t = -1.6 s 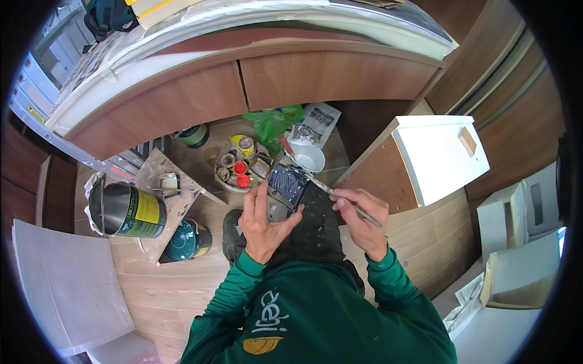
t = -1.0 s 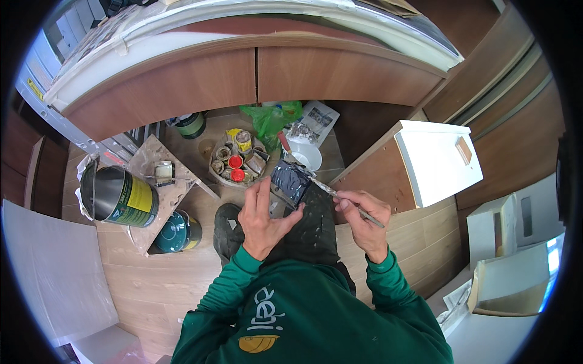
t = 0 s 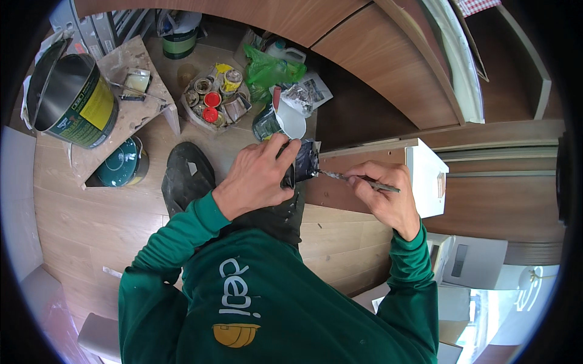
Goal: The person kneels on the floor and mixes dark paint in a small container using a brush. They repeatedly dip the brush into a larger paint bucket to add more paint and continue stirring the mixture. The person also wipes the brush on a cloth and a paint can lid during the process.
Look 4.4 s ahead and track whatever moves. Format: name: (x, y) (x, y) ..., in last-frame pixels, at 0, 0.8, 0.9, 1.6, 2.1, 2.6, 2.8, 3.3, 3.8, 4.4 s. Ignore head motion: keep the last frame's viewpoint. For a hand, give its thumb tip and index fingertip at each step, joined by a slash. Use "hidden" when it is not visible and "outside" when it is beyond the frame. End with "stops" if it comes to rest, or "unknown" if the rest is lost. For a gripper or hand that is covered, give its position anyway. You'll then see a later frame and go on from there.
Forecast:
thin paint-stained mixing brush: (355, 180) (346, 190) (342, 189) (346, 199) (337, 211) (341, 211) (349, 201) (351, 199) (352, 204) (355, 206)
left hand: (287, 188)/(297, 143) (291, 192)/(300, 148) (290, 192)/(299, 148) (286, 193)/(291, 149) (290, 194)/(297, 148) (293, 192)/(297, 149) (292, 191)/(298, 150) (296, 192)/(301, 150) (299, 185)/(302, 143) (302, 180)/(299, 137)
right hand: (356, 183)/(351, 177) (346, 190)/(338, 182) (341, 193)/(336, 185) (342, 196)/(338, 190) (337, 210)/(335, 201) (343, 207)/(341, 200) (343, 204)/(341, 197) (343, 199)/(342, 191) (354, 206)/(348, 197) (363, 209)/(356, 201)

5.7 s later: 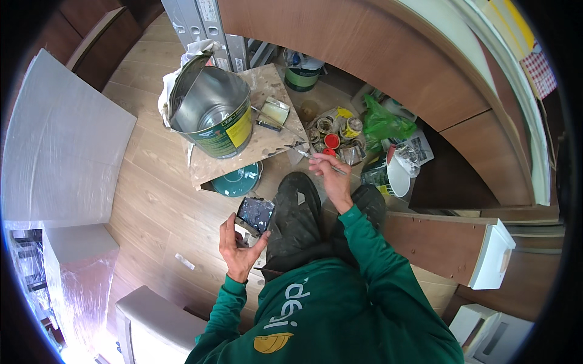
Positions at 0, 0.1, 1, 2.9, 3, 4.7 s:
small dark paint-covered tray: (255, 214) (252, 213) (246, 207) (370, 207) (373, 208) (265, 153)
thin paint-stained mixing brush: (314, 158) (317, 159) (312, 161) (388, 242) (390, 243) (381, 233)
small crumpled wiping rag: (247, 238) (245, 238) (239, 232) (333, 218) (337, 219) hidden
left hand: (266, 233)/(233, 212) (264, 232)/(231, 211) (258, 224)/(225, 205) (346, 225)/(346, 186) (350, 227)/(353, 188) (269, 167)/(239, 146)
right hand: (320, 160)/(313, 153) (322, 160)/(315, 154) (313, 164)/(309, 159) (393, 257)/(392, 246) (397, 257)/(396, 246) (387, 248)/(385, 239)

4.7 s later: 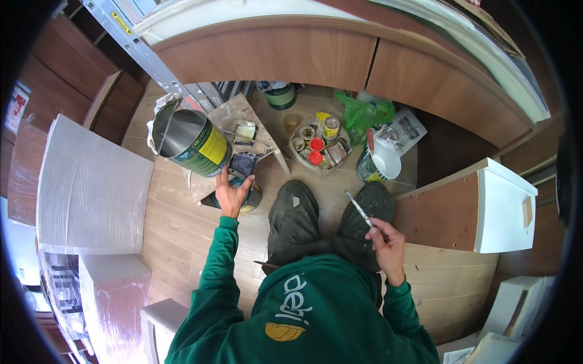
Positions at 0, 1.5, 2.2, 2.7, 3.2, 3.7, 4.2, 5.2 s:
thin paint-stained mixing brush: (363, 214) (334, 200) (326, 156) (301, 120) (305, 119) (310, 117) (322, 134) (214, 155)
large green and yellow paint can: (194, 141) (194, 141) (194, 141) (194, 141) (194, 141) (194, 141) (176, 149) (145, 179)
stained white cloth: (158, 111) (158, 111) (158, 111) (158, 111) (158, 111) (158, 111) (137, 131) (126, 160)
clear plastic cup with brown residue: (292, 123) (292, 123) (292, 123) (295, 125) (299, 128) (302, 131) (298, 139) (208, 171)
small crumpled wiping rag: hidden (227, 226) (285, 223) (290, 224) hidden hidden hidden hidden
left hand: (252, 177)/(225, 165) (224, 226)/(225, 217) (279, 224)/(284, 222) (291, 224)/(292, 221) (216, 222)/(215, 214) (180, 151)/(156, 139) (155, 146)/(143, 140) (137, 200)/(128, 177)
right hand: (372, 229)/(369, 220) (340, 211)/(334, 208) (323, 161)/(324, 164) (298, 126)/(297, 129) (304, 130)/(304, 135) (306, 122)/(313, 123) (317, 140)/(327, 142) (213, 164)/(216, 158)

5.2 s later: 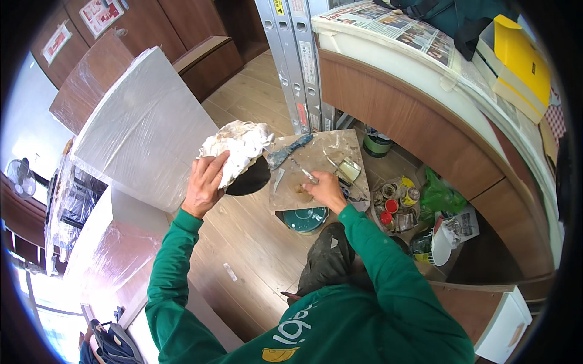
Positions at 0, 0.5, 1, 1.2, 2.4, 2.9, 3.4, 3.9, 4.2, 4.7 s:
thin paint-stained mixing brush: (310, 177) (321, 179) (316, 195) (316, 196) (307, 193) stops
large green and yellow paint can: (242, 171) (243, 161) (253, 154) (255, 153) (252, 148) (249, 152) (251, 150) stops
stained white cloth: (237, 146) (275, 149) (296, 156) (298, 158) (301, 156) (296, 152) (304, 156) (303, 156) (302, 156) (308, 158)
left hand: (220, 185)/(226, 161) (247, 174)/(264, 155) (268, 174)/(287, 158) (273, 173)/(289, 158) (278, 171)/(294, 157) (275, 169)/(290, 154) (282, 171)/(297, 158) (281, 173)/(294, 160) (285, 171)/(291, 161) (289, 172)/(293, 164)
right hand: (306, 185)/(309, 180) (325, 186)/(323, 189) (325, 200)/(318, 195) (322, 200)/(316, 198) (314, 197)/(308, 196) (313, 196)/(309, 199) (313, 195)/(307, 194) stops

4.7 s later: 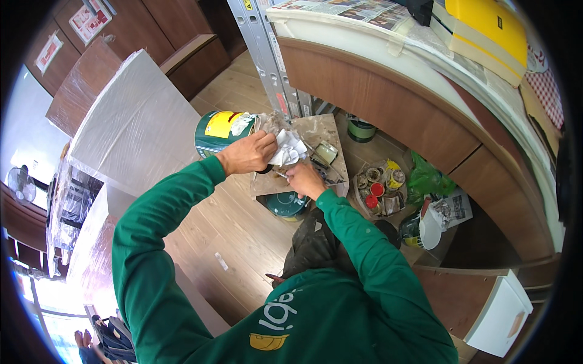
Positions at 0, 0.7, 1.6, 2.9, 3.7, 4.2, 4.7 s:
thin paint-stained mixing brush: (283, 176) (283, 176) (290, 178) (292, 179) (296, 170) stops
large green and yellow paint can: (228, 136) (227, 138) (263, 124) (275, 127) stops
stained white cloth: (282, 143) (281, 140) (231, 81) (247, 92) (242, 104) stops
small crumpled wiping rag: hidden hidden hidden hidden (246, 178) (266, 182) (259, 175)
left hand: (262, 156)/(266, 148) (258, 155)/(264, 144) (238, 102)/(237, 95) (253, 112)/(248, 106) (244, 177)/(246, 170) (264, 185)/(265, 174) (259, 174)/(257, 162)
right hand: (289, 178)/(286, 177) (290, 180)/(288, 180) (299, 181)/(296, 179) (302, 184)/(296, 178) (307, 173)/(304, 169) (311, 175)/(309, 172) (311, 173)/(309, 169)

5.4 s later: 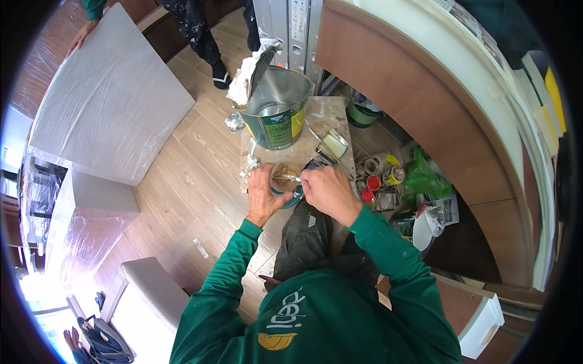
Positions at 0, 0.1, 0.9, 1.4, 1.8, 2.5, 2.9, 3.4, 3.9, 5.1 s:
clear plastic cup with brown residue: (284, 177) (285, 178) (286, 177) (285, 176) (287, 176) (287, 178) (285, 178) (288, 178) (279, 177) (268, 175)
left hand: (288, 192)/(273, 163) (288, 192)/(274, 163) (290, 190)/(279, 160) (289, 190)/(280, 160) (288, 191)/(279, 159) (288, 191)/(280, 160) (288, 190)/(279, 159) (288, 191)/(281, 160) (278, 186)/(269, 162) (275, 182)/(266, 161)
right hand: (306, 185)/(308, 183) (305, 187)/(307, 184) (300, 192)/(302, 188) (301, 190)/(301, 186) (302, 188)/(304, 184) (301, 186)/(305, 186) (298, 191)/(301, 188) (304, 189)/(304, 184) (281, 196)/(284, 195) (278, 181)/(283, 183)

